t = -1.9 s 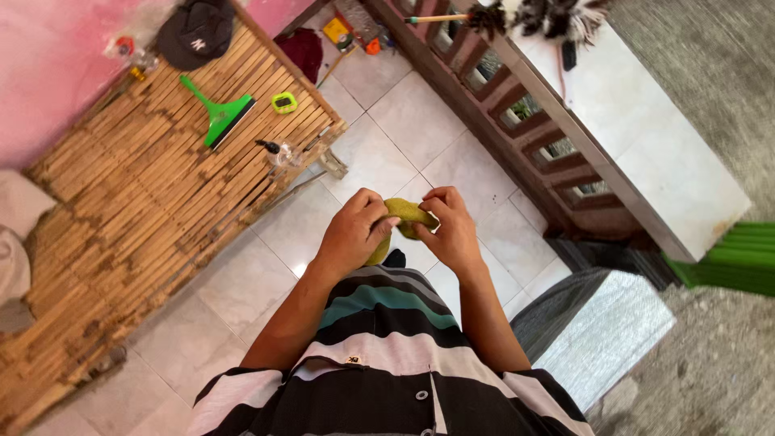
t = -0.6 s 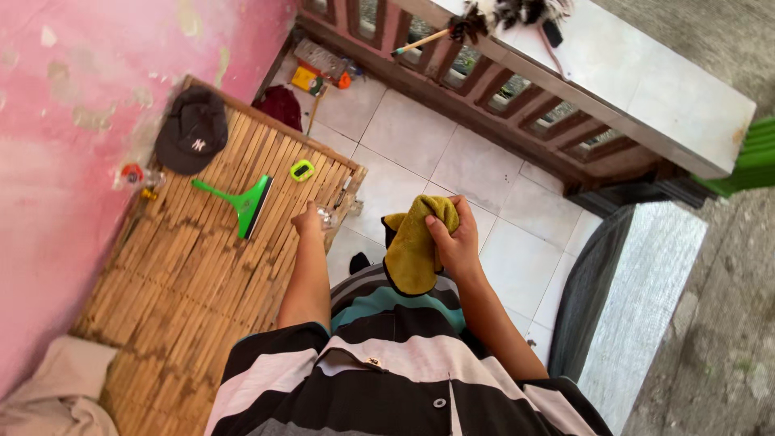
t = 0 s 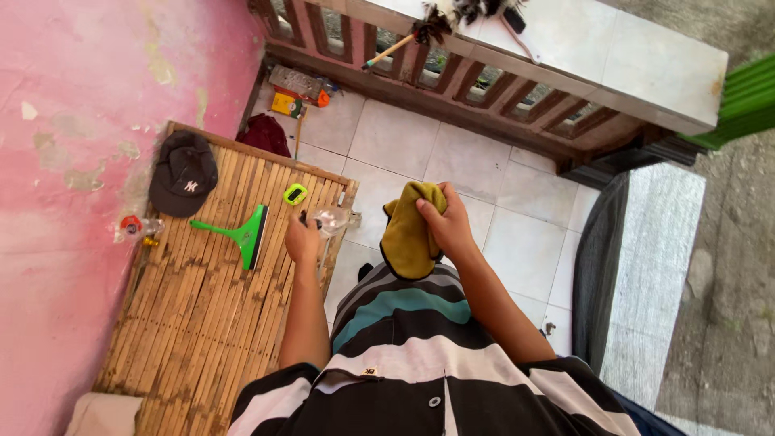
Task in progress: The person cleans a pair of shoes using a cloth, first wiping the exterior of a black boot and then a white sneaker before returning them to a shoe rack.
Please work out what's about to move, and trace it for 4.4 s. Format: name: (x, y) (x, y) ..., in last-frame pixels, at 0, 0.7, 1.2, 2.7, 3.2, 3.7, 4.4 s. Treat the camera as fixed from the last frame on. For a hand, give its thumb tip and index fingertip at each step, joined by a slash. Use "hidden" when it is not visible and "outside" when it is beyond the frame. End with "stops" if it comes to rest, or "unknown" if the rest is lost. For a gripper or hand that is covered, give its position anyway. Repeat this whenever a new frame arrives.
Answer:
yellow-green cloth: (412, 230) (416, 202) (435, 212) (425, 213) stops
clear spray bottle with black nozzle: (326, 220) (398, 241) (402, 250) (401, 249) (401, 252) stops
left hand: (310, 213)/(298, 212) (408, 246)/(384, 205) (415, 242)/(393, 211) stops
right hand: (420, 201)/(428, 198) (414, 197)/(409, 193) (438, 192)/(444, 178) (430, 208)/(430, 184) stops

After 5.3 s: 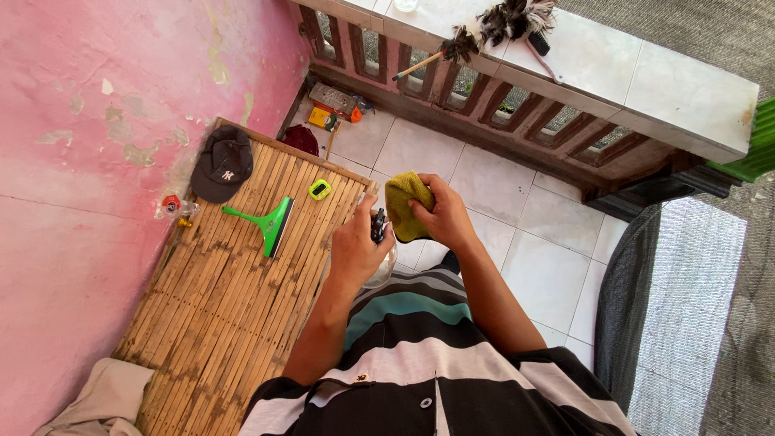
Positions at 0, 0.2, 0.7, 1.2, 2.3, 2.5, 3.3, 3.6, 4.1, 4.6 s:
yellow-green cloth: (407, 205) (407, 204) (407, 204) (408, 206) (407, 211) (400, 212) (392, 205) (389, 205) (430, 209) (566, 300)
clear spray bottle with black nozzle: (380, 242) (381, 240) (380, 241) (379, 241) (364, 233) (348, 223) (323, 207) (325, 204) (303, 207) (303, 207)
left hand: (391, 228)/(373, 194) (392, 226)/(373, 192) (394, 227)/(376, 195) (393, 226)/(375, 196) (371, 214)/(358, 190) (350, 206)/(340, 187) (326, 206)/(313, 189) (332, 204)/(313, 184) (383, 192)/(379, 179) (541, 291)/(547, 269)
right hand: (411, 201)/(415, 180) (410, 201)/(414, 180) (411, 200)/(414, 179) (411, 202)/(413, 182) (411, 204)/(413, 185) (407, 205)/(409, 187) (397, 204)/(403, 183) (394, 203)/(398, 183) (440, 202)/(449, 185) (584, 300)/(606, 292)

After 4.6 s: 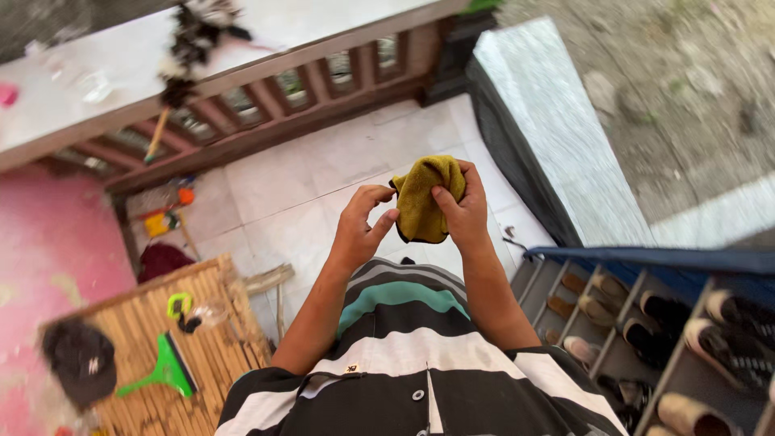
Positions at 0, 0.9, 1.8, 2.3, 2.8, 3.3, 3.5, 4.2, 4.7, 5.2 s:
yellow-green cloth: (426, 199) (670, 334) (732, 384) (738, 406) outside outside outside outside (771, 270) outside
white sneaker with beige sole: hidden outside outside outside outside outside outside outside (762, 232) (744, 246)
left hand: (396, 211)/(389, 192) (651, 315)/(664, 300) outside outside outside (774, 226)/(774, 187) (754, 218)/(757, 180) (711, 215)/(760, 182) (702, 225)/(753, 199) (730, 225)/outside
right hand: (435, 188)/(443, 168) (690, 338)/(711, 336) (749, 403)/(762, 417) (757, 424)/(768, 434) outside (772, 262)/outside outside (768, 250)/outside (758, 270)/outside outside

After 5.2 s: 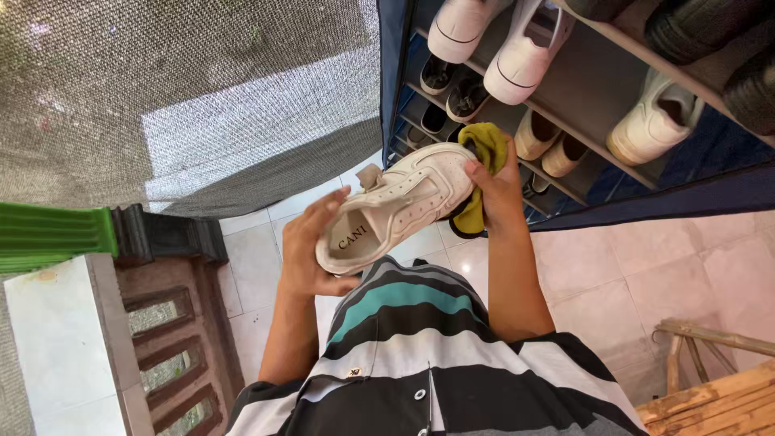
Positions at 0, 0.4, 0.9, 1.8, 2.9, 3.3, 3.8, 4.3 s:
yellow-green cloth: (482, 163) (485, 162) (431, 187) (423, 180) (386, 193) (414, 245) (380, 225) (376, 204)
white sneaker with beige sole: (397, 206) (402, 216) (398, 200) (405, 199) (375, 157) (304, 160) (306, 156) (356, 166)
left hand: (363, 272)/(336, 205) (339, 206)/(377, 207) (355, 217)/(380, 199) (383, 219)/(378, 194) (356, 203)/(348, 179) (290, 204)/(288, 183) (294, 201)/(293, 180) (329, 205)/(336, 185)
right hand: (472, 160)/(487, 131) (458, 177)/(499, 138) (442, 197)/(437, 184) (427, 192)/(423, 186) (388, 213)/(381, 200) (413, 240)/(398, 226) (395, 233)/(383, 218) (389, 222)/(379, 205)

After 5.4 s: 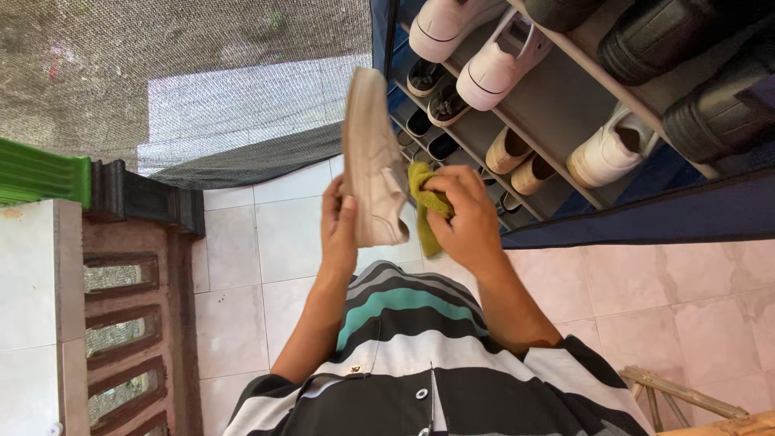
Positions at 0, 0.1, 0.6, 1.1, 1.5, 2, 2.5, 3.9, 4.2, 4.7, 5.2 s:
yellow-green cloth: (426, 203) (396, 197) (395, 217) (383, 205) (383, 210) (405, 198) (388, 207) (356, 209) (347, 208) (340, 208) (364, 203)
white sneaker with beige sole: (373, 160) (389, 156) (313, 149) (309, 161) (334, 164) (369, 197) (364, 237) (322, 216) (316, 212) (312, 202) (328, 224)
left hand: (348, 199)/(343, 176) (364, 201)/(359, 177) (300, 190)/(294, 172) (291, 194)/(297, 174) (313, 194)/(327, 177) (345, 202)/(355, 203) (376, 242)/(358, 225) (286, 210)/(310, 207) (287, 199)/(303, 212) (303, 199)/(308, 203) (293, 223)/(309, 227)
right hand: (425, 215)/(422, 194) (401, 206)/(404, 190) (404, 232)/(395, 217) (387, 230)/(384, 226) (396, 227)/(397, 210) (392, 203)/(409, 184) (377, 219)/(384, 203) (360, 248)/(362, 210) (355, 243)/(354, 218) (354, 251)/(343, 238) (368, 217)/(362, 191)

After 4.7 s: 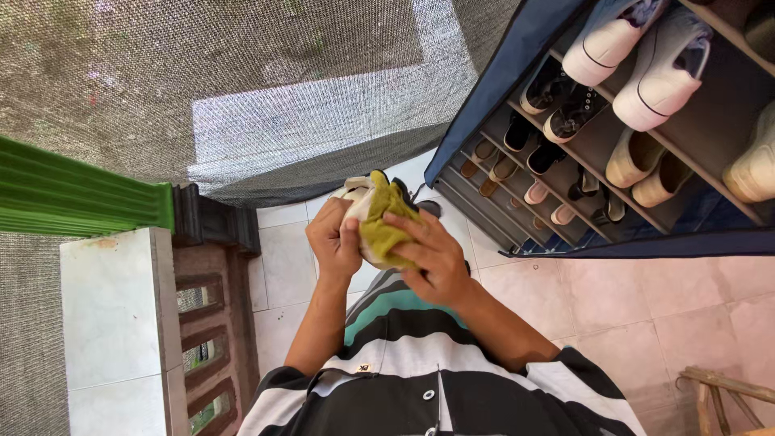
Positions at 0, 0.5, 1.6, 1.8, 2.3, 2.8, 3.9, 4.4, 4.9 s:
yellow-green cloth: (389, 222) (408, 215) (406, 210) (404, 220) (419, 203) (439, 209) (434, 213) (430, 216) (419, 216)
white sneaker with beige sole: (361, 216) (379, 238) (379, 254) (375, 251) (382, 250) (413, 257) (407, 262) (404, 264) (392, 264)
left hand: (355, 213)/(355, 216) (348, 238)/(358, 240) (341, 244)/(366, 243) (338, 235)/(366, 236) (340, 243)/(366, 244) (379, 245)/(397, 249) (373, 252)/(394, 255) (369, 253)/(390, 256) (358, 254)/(377, 258)
right hand: (402, 264)/(392, 251) (413, 228)/(406, 203) (417, 240)/(412, 211) (422, 262)/(411, 245) (425, 228)/(420, 207) (445, 236)/(444, 208) (438, 239)/(436, 214) (436, 240)/(435, 212) (427, 245)/(426, 211)

